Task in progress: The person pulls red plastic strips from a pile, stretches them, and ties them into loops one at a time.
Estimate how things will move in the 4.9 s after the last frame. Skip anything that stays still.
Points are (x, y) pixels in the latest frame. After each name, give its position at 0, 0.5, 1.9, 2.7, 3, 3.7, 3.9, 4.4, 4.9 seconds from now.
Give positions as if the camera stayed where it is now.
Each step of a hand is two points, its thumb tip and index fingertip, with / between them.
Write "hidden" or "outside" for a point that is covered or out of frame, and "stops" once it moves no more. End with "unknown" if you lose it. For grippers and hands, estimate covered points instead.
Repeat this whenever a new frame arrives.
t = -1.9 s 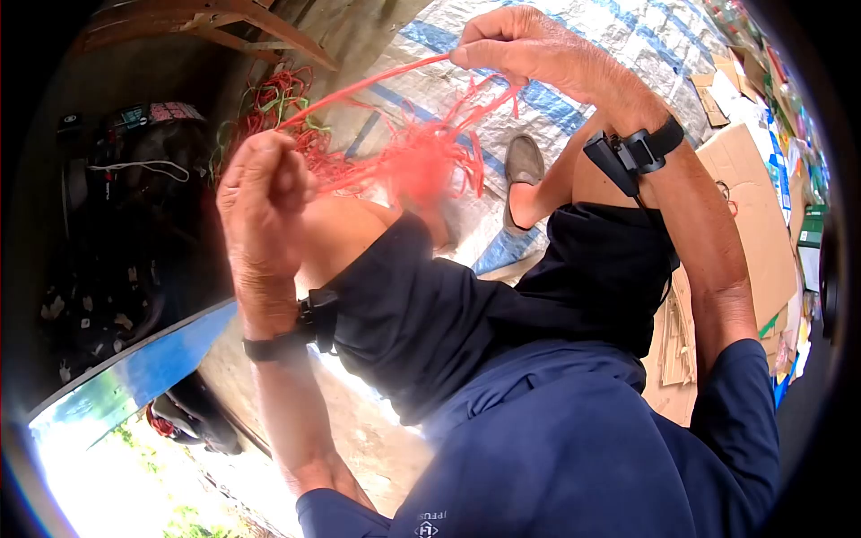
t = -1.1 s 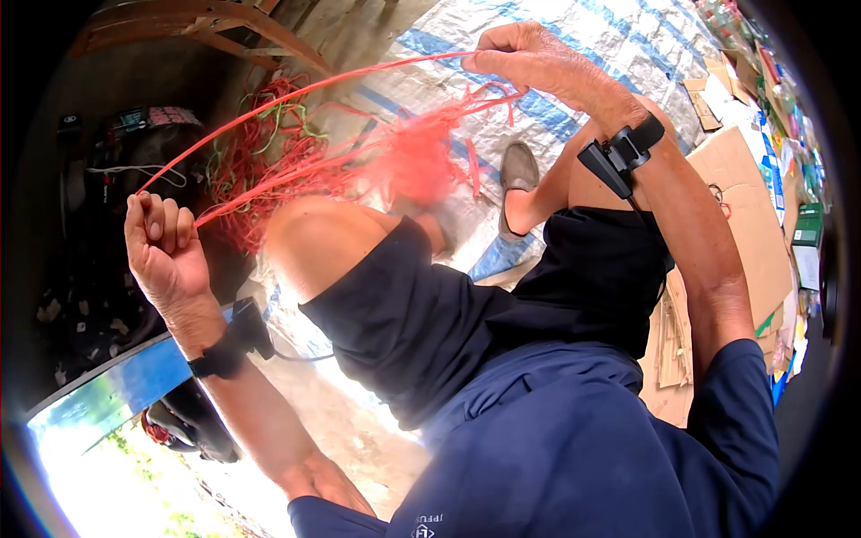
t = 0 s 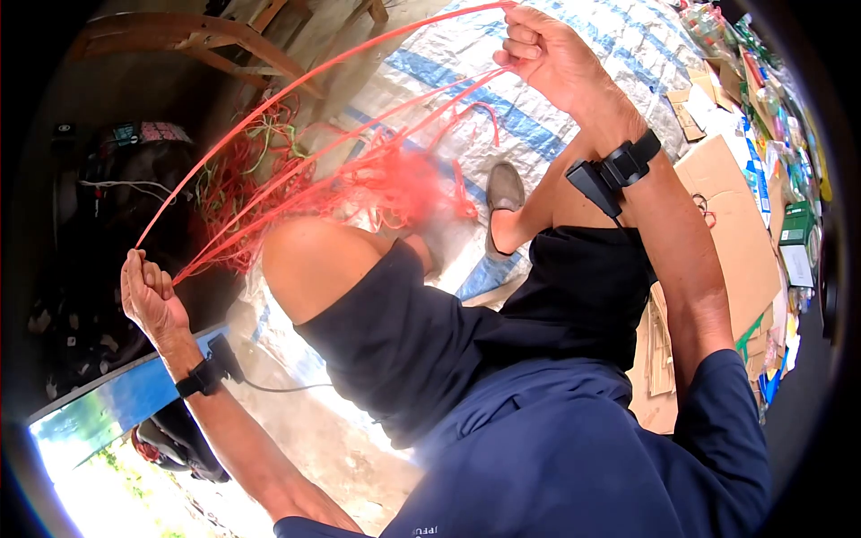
long red plastic strips: (303, 79) (295, 101) (295, 86) (342, 75) (365, 144) (400, 175) (344, 168) (342, 130) (321, 63)
left hand: (129, 247)/(139, 245) (131, 255)/(140, 255) (120, 281)/(128, 277) (129, 273)/(134, 272) (138, 262)/(146, 260) (176, 324)/(187, 322) (148, 288)/(159, 288) (143, 235)/(151, 234) (140, 209)/(147, 208)
right hand: (510, 7)/(518, 18) (501, 23)/(512, 38) outside/(581, 19) (620, 13)/(624, 34) (617, 41)/(615, 70) (649, 35)/(643, 71) (651, 19)/(653, 43) (612, 5)/(610, 39) (619, 6)/(606, 32)

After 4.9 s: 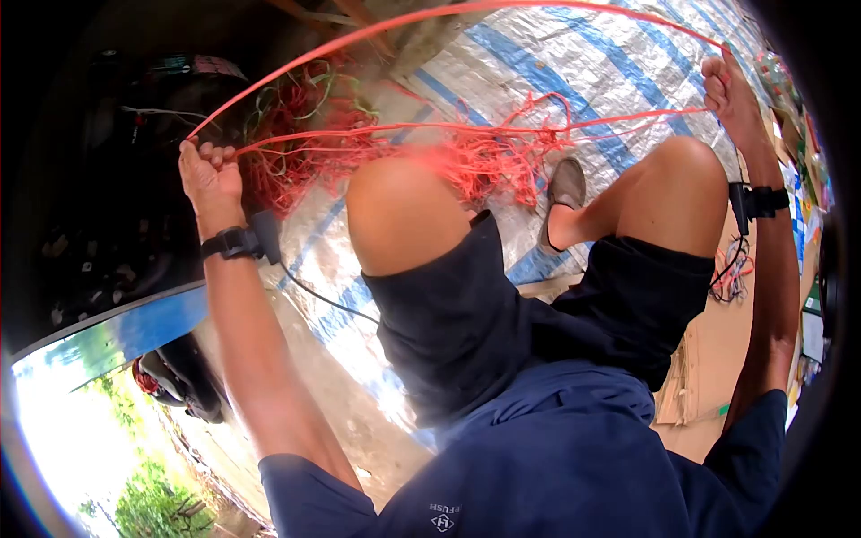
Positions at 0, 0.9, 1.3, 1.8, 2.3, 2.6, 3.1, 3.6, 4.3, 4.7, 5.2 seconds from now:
long red plastic strips: (437, 12) (505, 120) (519, 287) (512, 414) (554, 370) (530, 368) (448, 322) (423, 287) (509, 264) (493, 275) (474, 278)
left hand: (187, 135)/(195, 135) (210, 278)/(223, 277) (250, 341)/(257, 345) (267, 307)/(274, 292) (541, 402)/(530, 344) (548, 376)/(547, 356) (292, 416)/(320, 423) (293, 360)/(277, 341) (493, 291)/(494, 286) (473, 289)/(476, 290) (457, 306)/(464, 304)
right hand: (722, 46)/(707, 66) (757, 111)/(740, 154) (768, 213)/(748, 245) (586, 420)/(617, 405) (561, 353)/(573, 333) (544, 356)/(557, 342) (542, 262)/(544, 259) (532, 264)/(535, 256) (544, 251)/(534, 243) (530, 271)/(526, 253) (491, 258)/(492, 246)

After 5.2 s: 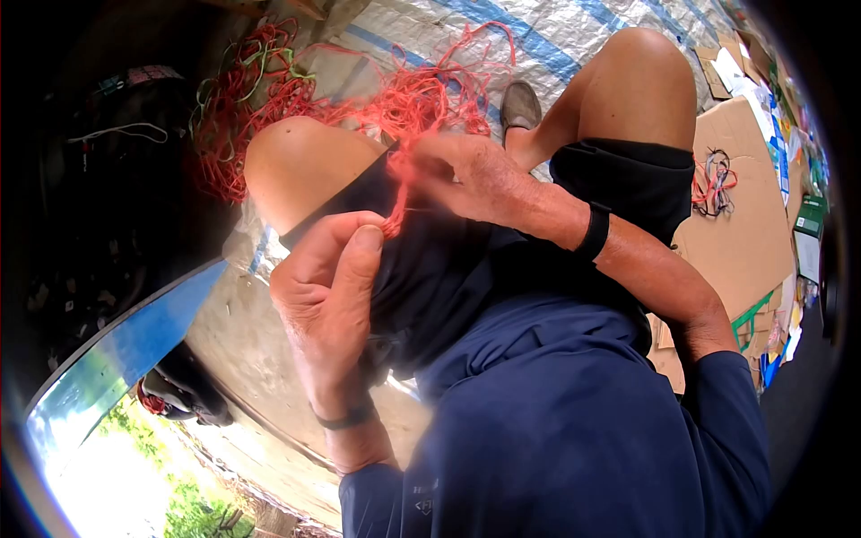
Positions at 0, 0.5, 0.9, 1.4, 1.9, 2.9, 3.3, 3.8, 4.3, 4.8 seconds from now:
long red plastic strips: (401, 199) (372, 197) (346, 205) (343, 212) (333, 216) (335, 242) (339, 251) (328, 203) (321, 203) (319, 228)
left hand: (369, 224)/(381, 223) (304, 224)/(322, 217) (238, 252)/(261, 236) (214, 279)/(233, 278) unknown
right hand: (427, 179)/(425, 167) (434, 170)/(431, 163) (448, 171)/(452, 161) (469, 158)/(466, 153) (412, 175)/(408, 150) (365, 181)/(382, 155) (388, 159)/(382, 157) (454, 84)/(447, 82) (461, 108)/(454, 107) (448, 175)/(447, 177)

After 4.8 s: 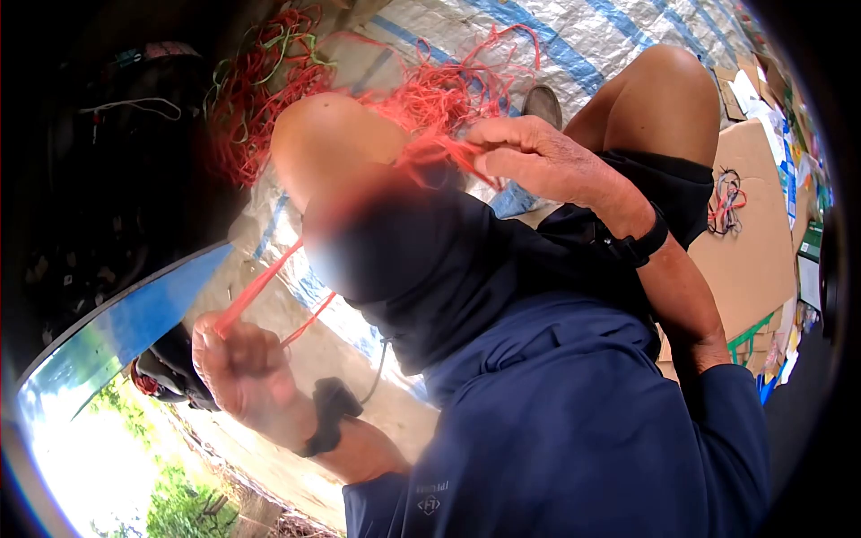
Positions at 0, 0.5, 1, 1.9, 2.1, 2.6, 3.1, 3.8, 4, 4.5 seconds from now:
long red plastic strips: (352, 210) (339, 212) (334, 232) (347, 198) (347, 196) (358, 187) (337, 170) (299, 187) (287, 191) (233, 220)
left hand: (202, 331)/(216, 324) (199, 334)/(217, 332) (212, 342)/(231, 342) (203, 321)/(220, 326) (206, 315)/(219, 323) (186, 333)/(198, 332) (153, 372)/(162, 370) (121, 400)/(125, 400) (102, 407)/(113, 411) (55, 433)/(66, 430)
right hand: (485, 168)/(483, 170) (491, 99)/(484, 85) (400, 151)/(414, 145) (466, 121)/(469, 127) (478, 113)/(480, 115) (509, 85)/(511, 91) (544, 54)/(542, 62) (579, 46)/(580, 52) (576, 42)/(573, 44) (312, 205)/(265, 172)

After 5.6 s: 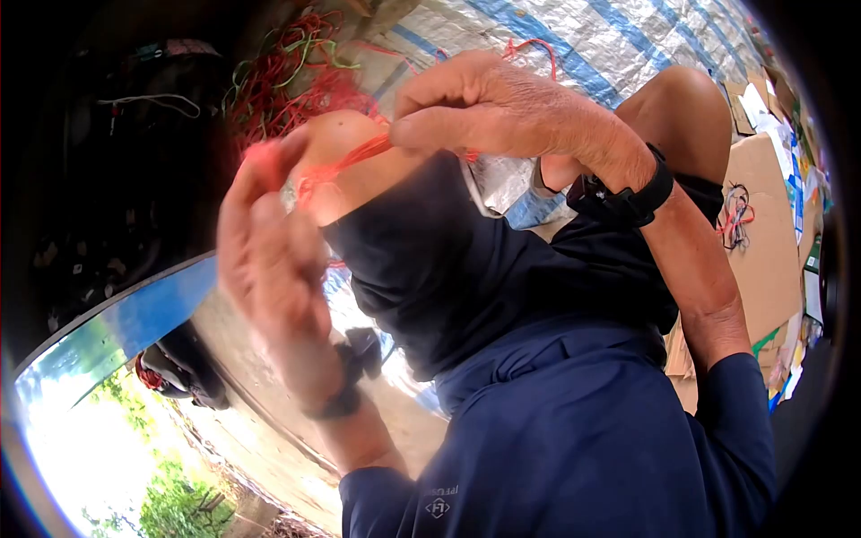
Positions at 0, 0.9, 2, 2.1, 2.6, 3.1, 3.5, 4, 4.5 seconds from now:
long red plastic strips: (336, 167) (350, 162) (332, 187) (330, 191) (335, 168) (300, 182) (299, 168) (326, 153) (337, 142)
left hand: (259, 196)/(267, 136) (200, 214)/(222, 214) (162, 266)/(186, 267) (157, 274)/(178, 272) (135, 313)/(146, 305) (131, 296)/(145, 289) (139, 283)/(151, 279) (139, 288)/(148, 290) (117, 310)/(127, 306)
right hand: (402, 135)/(424, 145) (475, 136)/(482, 148) (492, 145)/(500, 134) (502, 147)/(510, 137) (520, 100)/(515, 97) (435, 181)/(428, 156) (438, 161)/(435, 147) (502, 101)/(503, 107) (551, 58)/(554, 68)

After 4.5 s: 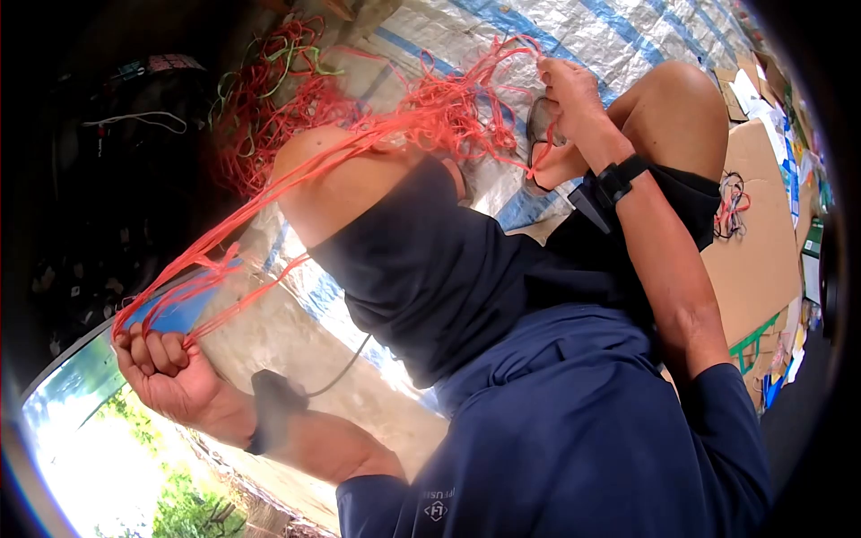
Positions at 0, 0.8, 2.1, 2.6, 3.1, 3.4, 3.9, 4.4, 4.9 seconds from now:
long red plastic strips: (320, 161) (318, 142) (326, 156) (321, 162) (304, 191) (298, 190) (298, 169) (284, 170) (252, 177)
left hand: (117, 341)/(125, 337) (103, 386)/(113, 391) (119, 414)/(136, 429) (116, 430)/(123, 430) (117, 431)/(122, 428) (121, 427)/(126, 425) (128, 406)/(135, 405) (122, 406)/(129, 402) (117, 411)/(120, 404)
right hand: (539, 56)/(541, 66) (589, 31)/(597, 38) (675, 1)/(671, 4) outside (441, 115)/(433, 97) (416, 149)/(411, 140) (479, 50)/(495, 61) (497, 37)/(503, 49) (510, 20)/(507, 31)

